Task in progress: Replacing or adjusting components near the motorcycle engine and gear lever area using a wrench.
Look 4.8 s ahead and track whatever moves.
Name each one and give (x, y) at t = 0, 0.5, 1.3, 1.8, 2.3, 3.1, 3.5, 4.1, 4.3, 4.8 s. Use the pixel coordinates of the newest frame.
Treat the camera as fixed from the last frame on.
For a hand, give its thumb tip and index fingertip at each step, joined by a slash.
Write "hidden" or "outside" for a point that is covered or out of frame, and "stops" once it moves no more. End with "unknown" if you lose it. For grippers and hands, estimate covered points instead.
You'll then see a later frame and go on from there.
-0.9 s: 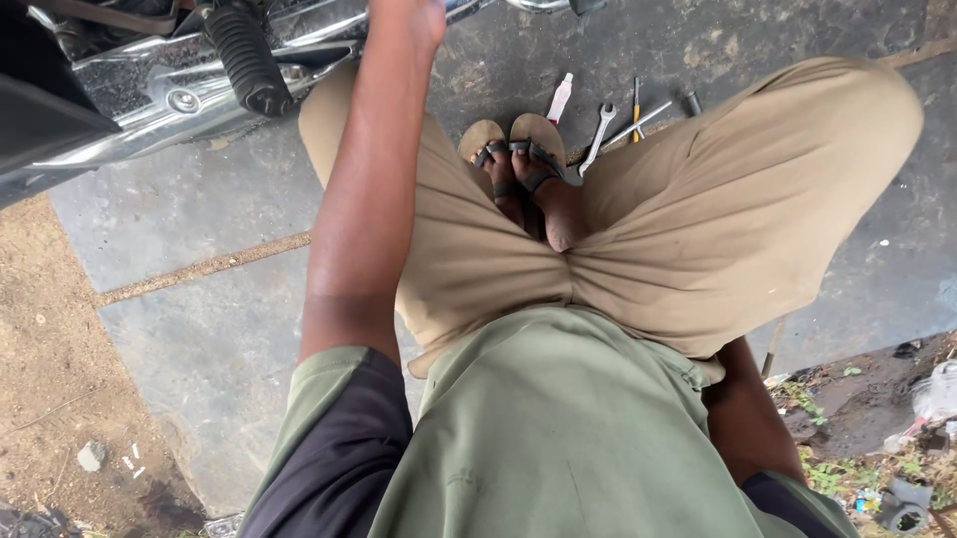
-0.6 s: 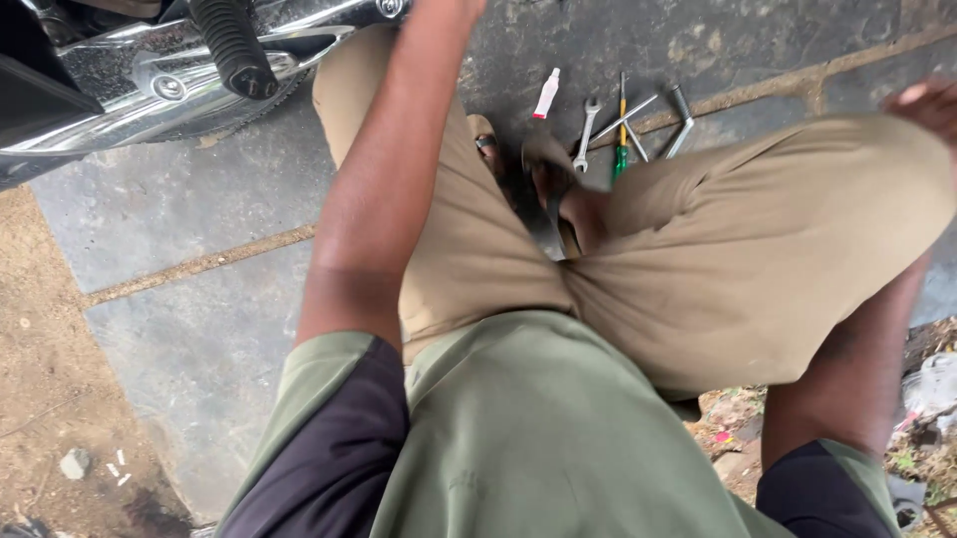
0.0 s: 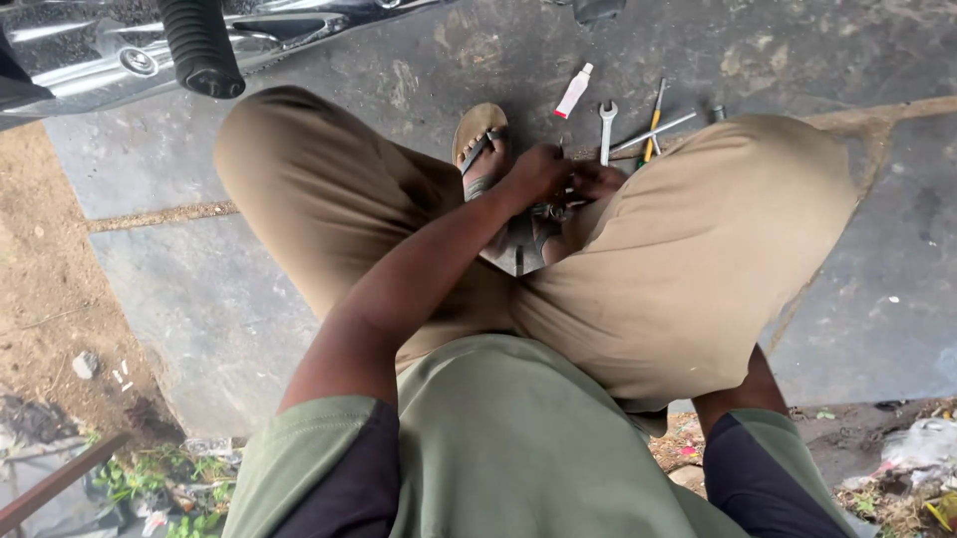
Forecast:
red and white glue tube: (574, 91) (574, 91) hidden hidden hidden (589, 127) (591, 151) (594, 113) (492, 152) (487, 227)
smaller open-ended steel wrench: hidden hidden (618, 112) (602, 114) (614, 138) stops
left hand: (573, 170)/(565, 177) (549, 180)/(557, 176) (512, 108)/(506, 101) (501, 113)/(506, 106) (519, 112)/(516, 100) (558, 134)/(551, 122) (581, 154)/(583, 147) (594, 124)/(569, 134) (472, 155)/(492, 170) (457, 220)/(457, 201)
right hand: (575, 180)/(566, 166) (591, 178)/(590, 172) (612, 127)/(620, 118) (609, 129)/(617, 117) (605, 161)/(602, 157) (590, 156)/(613, 124) (616, 153)/(609, 153) (821, 144)/(824, 137) (821, 155)/(831, 141) (521, 234)/(515, 210)

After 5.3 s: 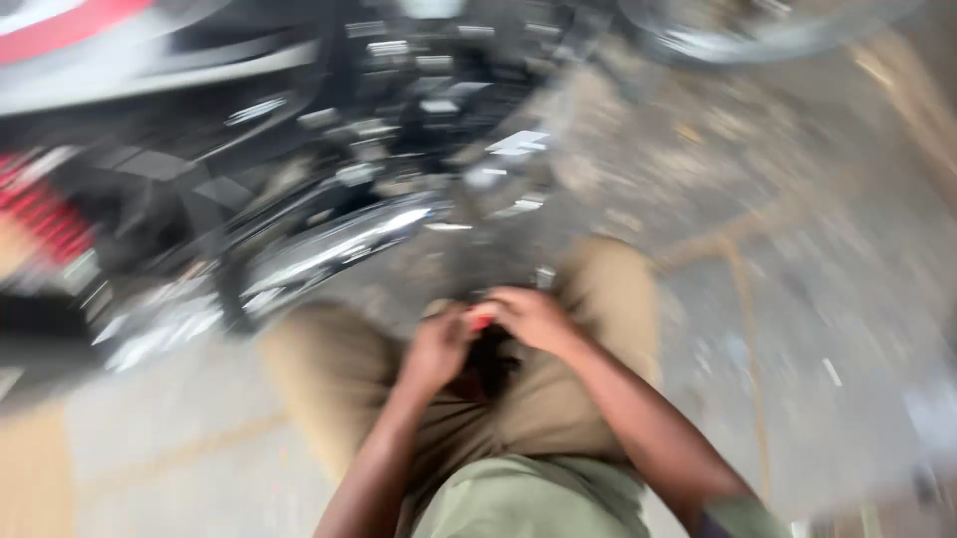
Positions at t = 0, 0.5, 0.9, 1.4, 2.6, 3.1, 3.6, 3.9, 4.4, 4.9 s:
red and white glue tube: (480, 317) (486, 299) (470, 302) (476, 305) (505, 278) (515, 276) (496, 225) (473, 236) (437, 277) hidden
left hand: (467, 324)/(472, 318) (468, 314)/(474, 310) (454, 316)/(446, 296) (466, 321)/(458, 305) (499, 291)/(495, 277) (504, 294)/(501, 277) (497, 243)/(489, 225) (479, 253)/(472, 240) (444, 283)/(439, 276) (319, 352)/(329, 345)
right hand: (486, 308)/(477, 311) (516, 282)/(515, 290) (499, 287)/(500, 298) (502, 292)/(504, 299) (517, 267)/(519, 263) (525, 260)/(543, 265) (482, 173)/(492, 181) (506, 205)/(513, 202) (370, 142)/(388, 138) outside

